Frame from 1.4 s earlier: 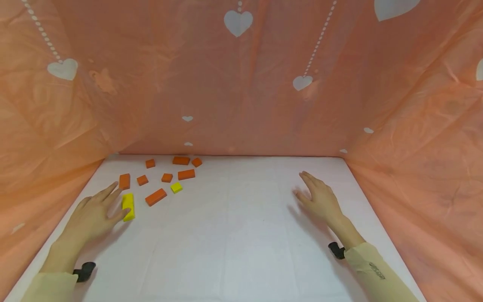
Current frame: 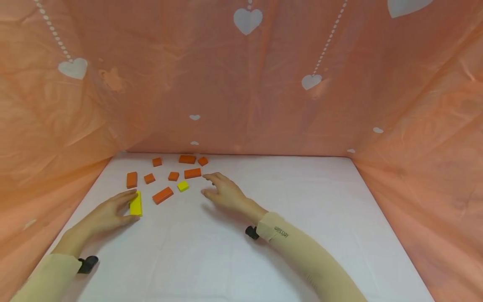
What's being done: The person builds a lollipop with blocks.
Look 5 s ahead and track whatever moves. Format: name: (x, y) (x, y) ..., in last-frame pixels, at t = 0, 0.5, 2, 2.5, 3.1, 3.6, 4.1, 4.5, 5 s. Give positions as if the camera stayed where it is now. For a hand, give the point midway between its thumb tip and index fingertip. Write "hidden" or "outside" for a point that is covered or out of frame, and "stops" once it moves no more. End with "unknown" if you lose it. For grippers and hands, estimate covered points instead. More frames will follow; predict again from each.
long yellow block: (136, 203) (136, 203) (136, 203) (133, 203) (168, 197) (219, 197) (244, 209) (247, 216) (247, 217)
small yellow square block: (183, 186) (183, 186) (184, 188) (190, 184) (221, 177) (250, 178) (260, 186) (257, 192) (252, 195)
left hand: (136, 207) (135, 208) (136, 208) (134, 206) (165, 200) (217, 201) (244, 213) (247, 220) (245, 219)
right hand: (199, 184) (184, 185) (180, 190) (187, 187) (218, 178) (247, 179) (258, 187) (255, 193) (249, 197)

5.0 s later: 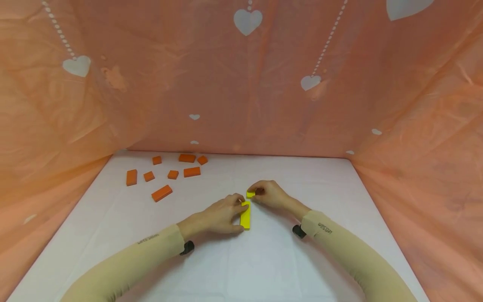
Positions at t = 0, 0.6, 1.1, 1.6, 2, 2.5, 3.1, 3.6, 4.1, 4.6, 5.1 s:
right hand: (248, 196) (245, 196) (244, 196) (244, 196) (243, 197) (243, 197) (246, 203) (245, 209) stops

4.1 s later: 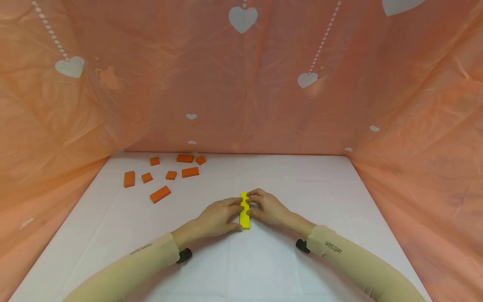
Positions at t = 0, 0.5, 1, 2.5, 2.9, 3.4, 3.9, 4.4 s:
long orange block: (160, 195) (160, 195) (160, 195) (181, 180) (211, 173) (237, 180) (244, 187) (245, 189)
left hand: (240, 218) (214, 194) (166, 187) (172, 183) (202, 176) (229, 182) (238, 189) (239, 190)

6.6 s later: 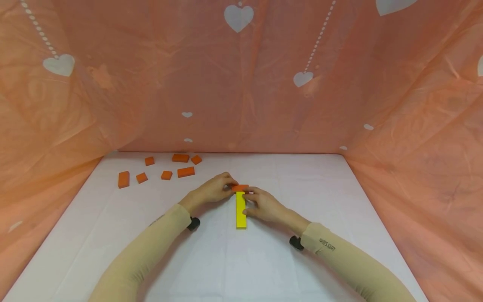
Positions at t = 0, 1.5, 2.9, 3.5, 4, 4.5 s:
small orange square block: (166, 175) (166, 175) (167, 176) (167, 172) (194, 164) (218, 167)
left hand: (233, 190) (197, 170) (164, 176) (164, 172) (189, 164) (215, 168)

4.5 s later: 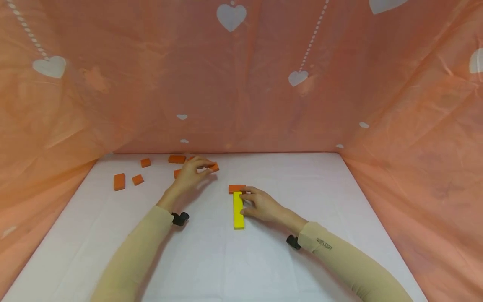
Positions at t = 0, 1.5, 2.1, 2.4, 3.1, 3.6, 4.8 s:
small orange square block: (214, 168) (232, 180) stops
left hand: (211, 168) (230, 181) (231, 182) (231, 182) (230, 182) (216, 169) (141, 175)

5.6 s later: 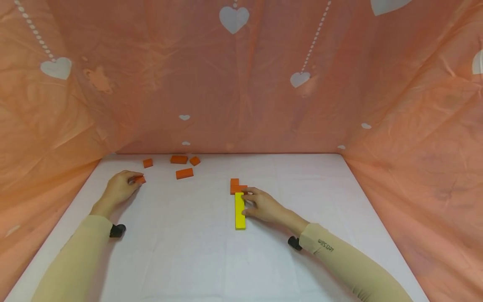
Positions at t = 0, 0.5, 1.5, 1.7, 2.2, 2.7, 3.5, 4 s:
small orange square block: (140, 180) (153, 173) (215, 162) (224, 165) (242, 170) (245, 179) stops
left hand: (139, 179) (152, 173) (213, 163) (223, 165) (241, 172) (245, 179) stops

